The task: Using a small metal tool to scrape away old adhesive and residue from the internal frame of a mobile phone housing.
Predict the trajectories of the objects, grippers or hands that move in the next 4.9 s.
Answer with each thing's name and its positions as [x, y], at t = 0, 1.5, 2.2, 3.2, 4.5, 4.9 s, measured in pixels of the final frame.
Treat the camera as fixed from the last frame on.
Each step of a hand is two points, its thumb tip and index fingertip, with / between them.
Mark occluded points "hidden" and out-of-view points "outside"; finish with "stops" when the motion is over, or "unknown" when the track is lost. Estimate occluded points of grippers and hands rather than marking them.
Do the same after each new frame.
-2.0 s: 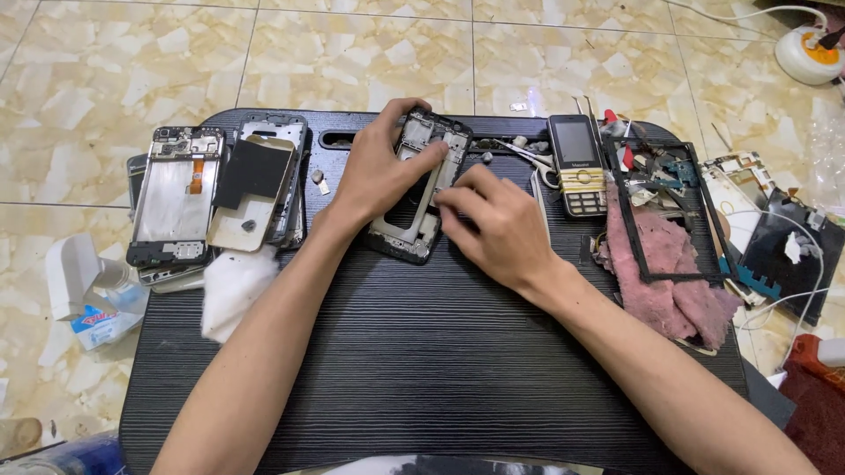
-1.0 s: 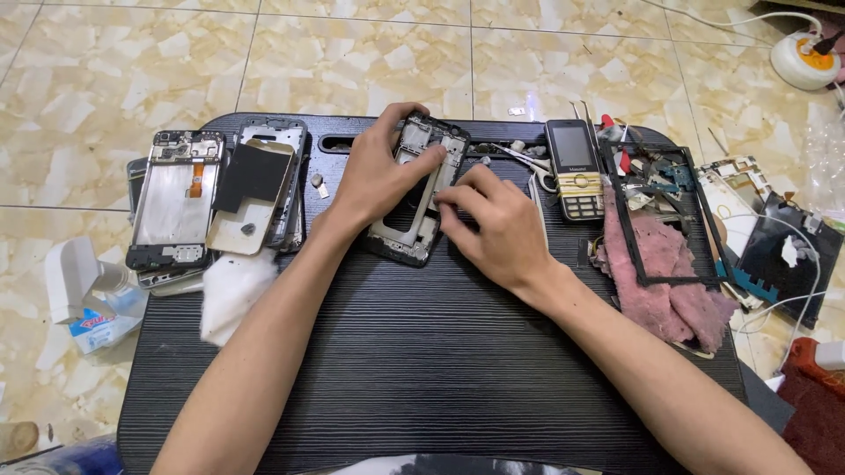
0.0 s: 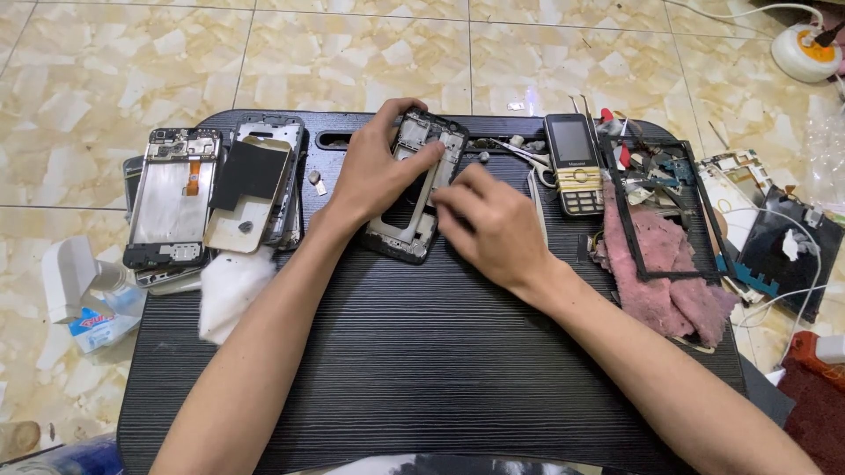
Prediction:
left hand: [438, 143]/[425, 106] [443, 144]/[428, 102] [441, 150]/[437, 113] stops
right hand: [437, 205]/[435, 199] [460, 178]/[451, 178] [446, 192]/[442, 185] [447, 193]/[443, 187] [444, 203]/[438, 197] [449, 194]/[441, 187]

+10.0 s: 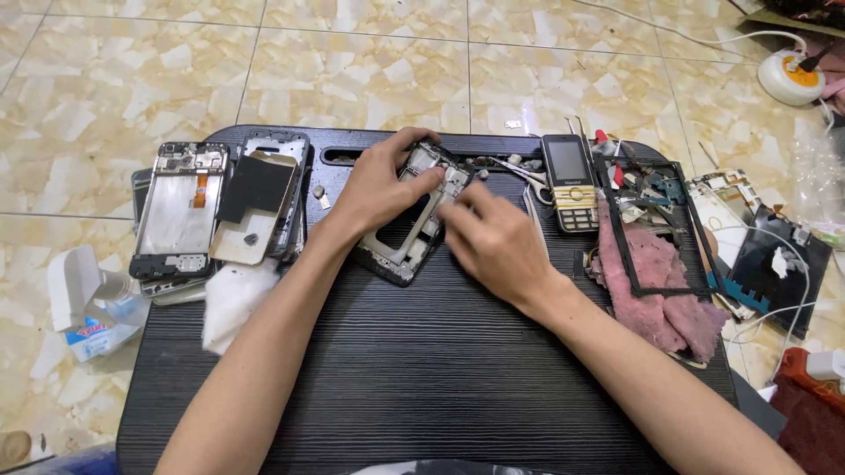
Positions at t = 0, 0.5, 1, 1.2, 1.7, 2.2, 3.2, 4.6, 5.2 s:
right hand: [449, 217]/[441, 209] [447, 220]/[439, 215] [450, 213]/[445, 206] [450, 219]/[444, 213] [451, 209]/[445, 205] [458, 199]/[451, 193] [444, 213]/[448, 212] [452, 210]/[449, 207] [460, 200]/[459, 198]

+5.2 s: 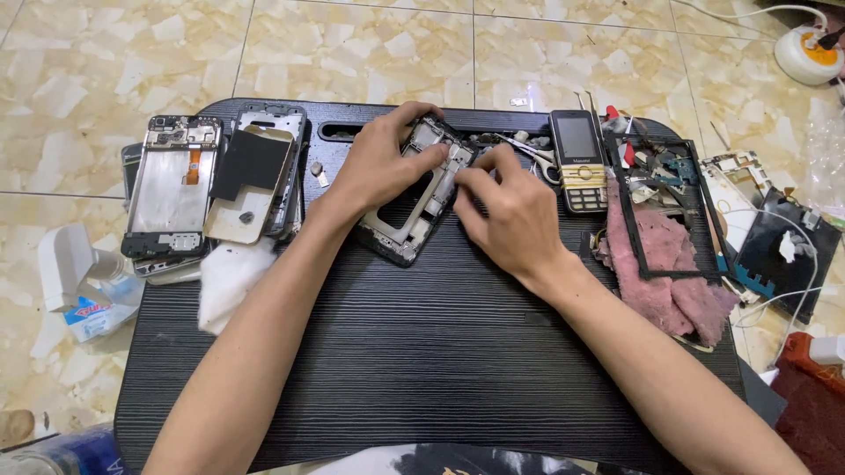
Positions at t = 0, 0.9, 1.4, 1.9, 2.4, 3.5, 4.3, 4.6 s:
black and silver phone housing frame: [416, 190] [416, 192] [416, 191] [416, 191] [416, 191] [446, 147] [463, 152] [463, 153]
left hand: [447, 152]/[445, 115] [445, 154]/[442, 116] [445, 155]/[444, 117] [448, 156]/[442, 116] [445, 154]/[442, 117] [437, 127]/[419, 118] [448, 183]/[441, 179] [449, 185]/[437, 186]
right hand: [463, 184]/[462, 182] [452, 195]/[452, 193] [448, 202]/[450, 203] [447, 203]/[447, 198] [451, 198]/[443, 197] [494, 157]/[491, 148] [463, 161]/[454, 159] [465, 159]/[454, 158]

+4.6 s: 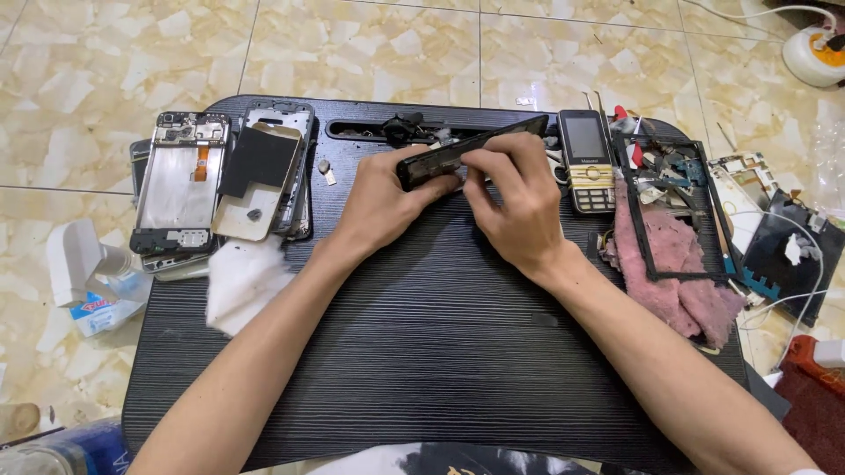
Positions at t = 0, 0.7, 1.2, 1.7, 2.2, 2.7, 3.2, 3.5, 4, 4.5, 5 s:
right hand: [473, 158]/[462, 156] [458, 163]/[451, 163] [465, 163]/[448, 166] [458, 166]/[441, 169] [455, 163]/[447, 164] [457, 161]/[454, 163] [474, 153]/[467, 160] [468, 159]/[462, 163] [484, 152]/[476, 157] [470, 160]/[464, 163] [489, 148]/[480, 154]

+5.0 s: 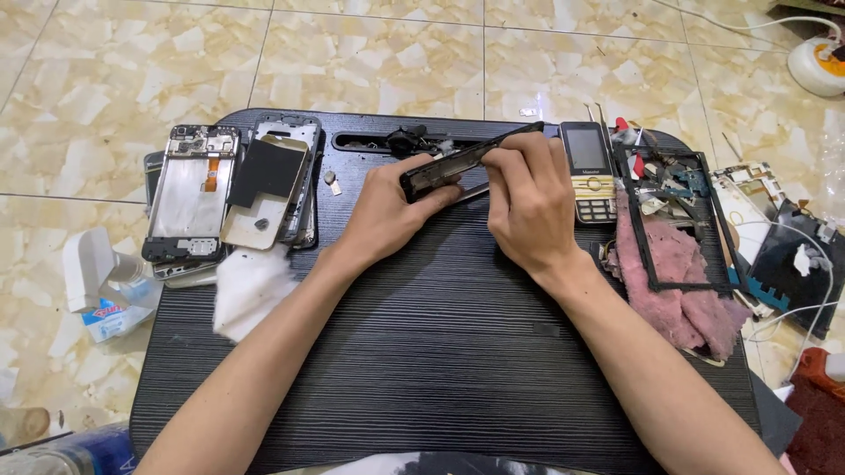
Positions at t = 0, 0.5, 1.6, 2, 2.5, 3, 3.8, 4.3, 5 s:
right hand: [491, 156]/[482, 162] [477, 171]/[458, 174] [485, 161]/[464, 160] [468, 163]/[455, 162] [485, 159]/[469, 159] [487, 157]/[477, 160] [462, 166]/[447, 162] [487, 155]/[472, 158] [467, 172]/[450, 170]

